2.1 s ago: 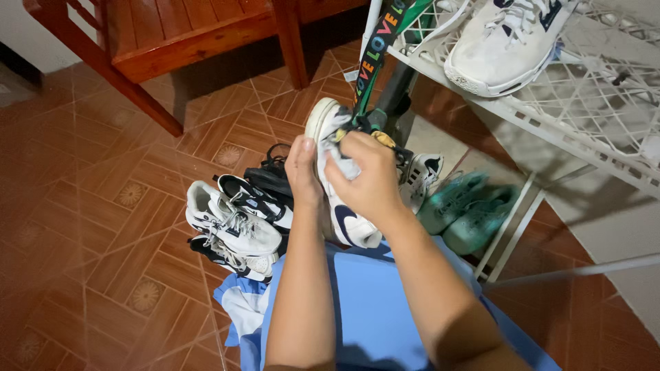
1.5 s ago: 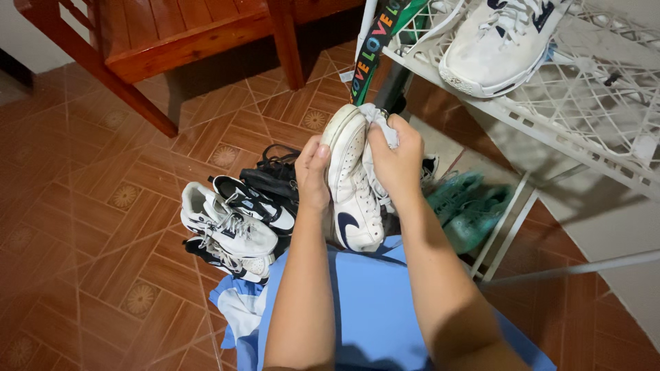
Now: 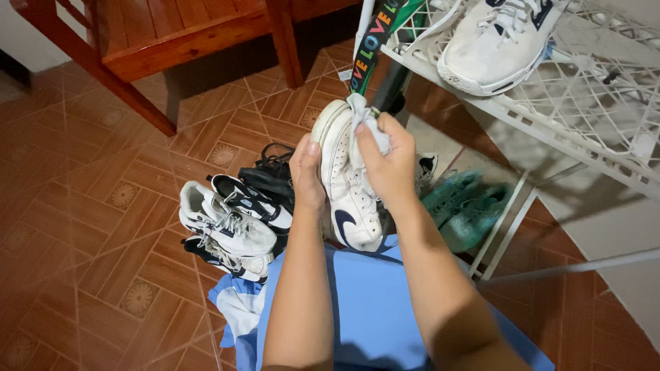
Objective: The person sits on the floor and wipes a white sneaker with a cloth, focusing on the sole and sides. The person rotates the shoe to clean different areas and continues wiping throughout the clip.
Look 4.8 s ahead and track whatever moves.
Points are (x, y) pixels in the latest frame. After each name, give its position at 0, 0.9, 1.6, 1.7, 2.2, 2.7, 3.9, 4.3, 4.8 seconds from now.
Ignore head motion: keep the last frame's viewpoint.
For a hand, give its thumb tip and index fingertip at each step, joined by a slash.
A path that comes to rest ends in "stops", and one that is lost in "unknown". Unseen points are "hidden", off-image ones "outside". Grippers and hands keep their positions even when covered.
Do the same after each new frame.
white sneaker with navy swoosh: (345, 180) (343, 181) (336, 200) (336, 200) (344, 180) (341, 178) (343, 178) (330, 175) (340, 179)
light grey patterned cloth: (367, 134) (366, 132) (322, 161) (322, 161) (365, 137) (364, 157) (368, 155) (349, 164) (362, 158)
left hand: (313, 144)/(330, 133) (309, 145)/(328, 134) (297, 136)/(309, 143) (296, 139)/(309, 142) (312, 142)/(328, 140) (319, 146)/(321, 138) (317, 149)/(324, 141) (307, 143)/(312, 137) (320, 143)/(324, 139)
right hand: (360, 129)/(360, 138) (358, 131)/(359, 128) (315, 183)/(330, 178) (314, 184)/(329, 178) (357, 134)/(358, 129) (350, 152)/(353, 157) (357, 150)/(355, 150) (337, 174)/(339, 172) (351, 156)/(357, 156)

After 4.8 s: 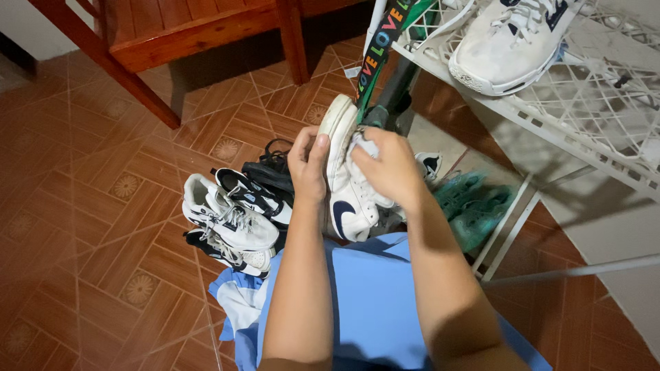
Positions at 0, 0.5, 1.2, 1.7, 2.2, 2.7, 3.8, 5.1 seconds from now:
white sneaker with navy swoosh: (343, 173) (347, 174) (342, 171) (352, 172) (329, 167) (349, 173) (343, 180) (354, 180)
light grey patterned cloth: (366, 153) (373, 152) (364, 152) (378, 146) (349, 157) (370, 132) (350, 152) (372, 134)
left hand: (324, 137)/(328, 133) (328, 141)/(333, 133) (323, 136)/(325, 129) (331, 140)/(335, 132) (307, 133)/(307, 125) (332, 138)/(336, 132) (326, 136)/(330, 131) (342, 137)/(345, 137)
right hand: (355, 151)/(361, 150) (361, 144)/(364, 148) (352, 151)/(354, 152) (369, 136)/(366, 140) (336, 162)/(341, 162) (360, 129)/(361, 130) (333, 151)/(352, 154) (361, 134)/(364, 132)

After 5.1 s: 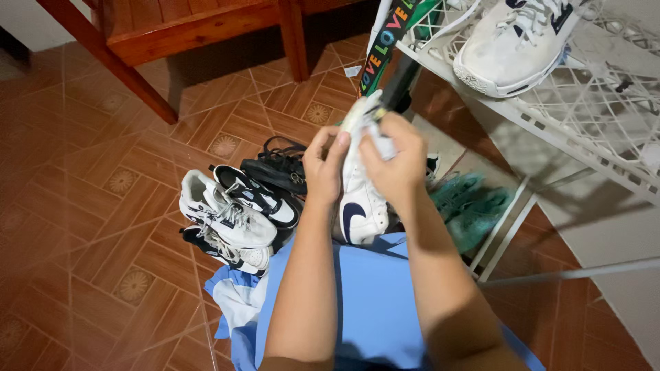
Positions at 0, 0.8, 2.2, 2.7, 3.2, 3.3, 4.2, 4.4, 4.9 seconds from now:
white sneaker with navy swoosh: (357, 180) (356, 175) (330, 155) (319, 157) (336, 135) (341, 123) (344, 109) (332, 106) (350, 106)
light grey patterned cloth: (376, 134) (389, 134) (394, 140) (368, 148) (386, 121) (394, 117) (379, 124) (371, 141) (394, 122)
left hand: (345, 137)/(349, 137) (327, 145)/(345, 129) (275, 126)/(294, 126) (259, 129)/(271, 115) (301, 116)/(303, 105) (320, 116)/(327, 107) (347, 144)/(323, 115) (332, 132)/(314, 116) (351, 146)/(332, 111)
right hand: (366, 134)/(369, 131) (387, 123)/(385, 128) (384, 125)/(403, 110) (343, 179)/(361, 133) (356, 141)/(373, 106) (363, 131)/(378, 99) (365, 121)/(382, 108) (358, 134)/(372, 124) (383, 115)/(395, 108)

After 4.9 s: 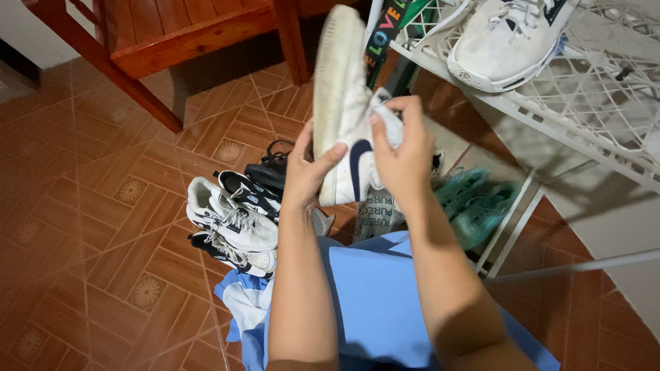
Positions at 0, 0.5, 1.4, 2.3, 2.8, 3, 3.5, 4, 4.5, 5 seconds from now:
white sneaker with navy swoosh: (343, 108) (327, 105) (333, 96) (326, 101) (347, 100) (328, 98) (333, 97) (325, 99) (341, 102) (327, 103)
light grey patterned cloth: (387, 124) (365, 140) (361, 139) (356, 143) (394, 119) (371, 130) (377, 123) (365, 133) (386, 124) (355, 141)
left hand: (346, 148)/(327, 114) (337, 142)/(313, 112) (345, 134)/(315, 110) (338, 132)/(304, 116) (352, 141)/(307, 116) (338, 131)/(298, 114) (341, 139)/(302, 115) (338, 137)/(301, 113) (346, 145)/(315, 114) (338, 135)/(303, 116)
right hand: (375, 116)/(387, 110) (350, 133)/(362, 125) (350, 133)/(362, 122) (343, 135)/(355, 127) (381, 109)/(392, 105) (357, 120)/(368, 114) (365, 114)/(376, 110) (355, 126)/(365, 121) (375, 116)/(384, 112) (346, 136)/(356, 128)

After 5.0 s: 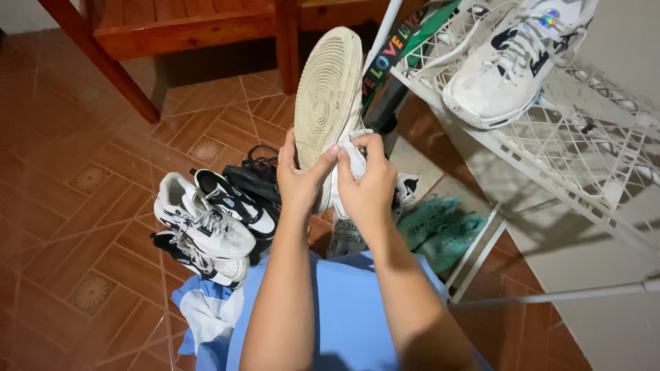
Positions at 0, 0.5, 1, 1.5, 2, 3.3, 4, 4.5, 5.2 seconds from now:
white sneaker with navy swoosh: (329, 116) (354, 126) (327, 119) (353, 128) (333, 115) (289, 109) (299, 108) (278, 126) (318, 119)
light grey patterned cloth: (354, 157) (395, 145) (351, 156) (394, 147) (355, 154) (330, 164) (334, 161) (334, 172) (366, 156)
left hand: (337, 148)/(303, 125) (351, 166)/(319, 129) (334, 150)/(302, 126) (352, 164)/(321, 131) (338, 150)/(312, 125) (302, 137)/(277, 128) (313, 138)/(284, 127) (264, 143)/(293, 128) (311, 139)/(309, 123)
right hand: (345, 150)/(356, 144) (386, 133)/(397, 132) (339, 148)/(354, 142) (386, 138)/(398, 135) (344, 150)/(359, 143) (322, 178)/(322, 160) (325, 165)/(329, 148) (326, 180)/(333, 163) (357, 158)/(367, 147)

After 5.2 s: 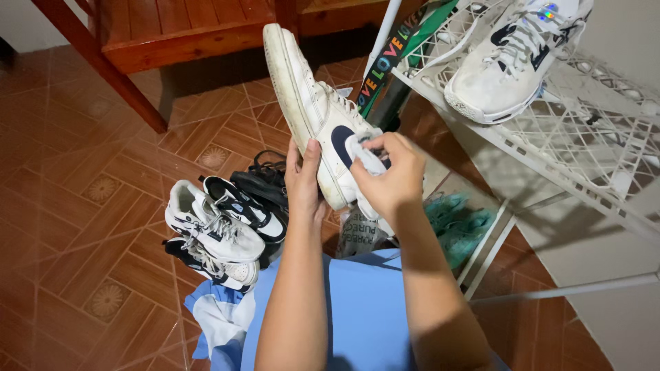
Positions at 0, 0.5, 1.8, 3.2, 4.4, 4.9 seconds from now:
white sneaker with navy swoosh: (318, 122) (324, 119) (318, 120) (296, 105) stops
light grey patterned cloth: (367, 156) (383, 146) (372, 157) (335, 167) (334, 186) (332, 174)
left hand: (312, 141)/(309, 126) (314, 143)/(312, 125) (309, 141)/(307, 125) (313, 137)/(277, 129) (304, 138)/(281, 124) (302, 141)/(293, 126)
right hand: (358, 159)/(367, 147) (374, 147)/(383, 137) (360, 152)/(370, 143) (329, 174)/(334, 159) (326, 193)/(326, 176) (323, 176)/(327, 158)

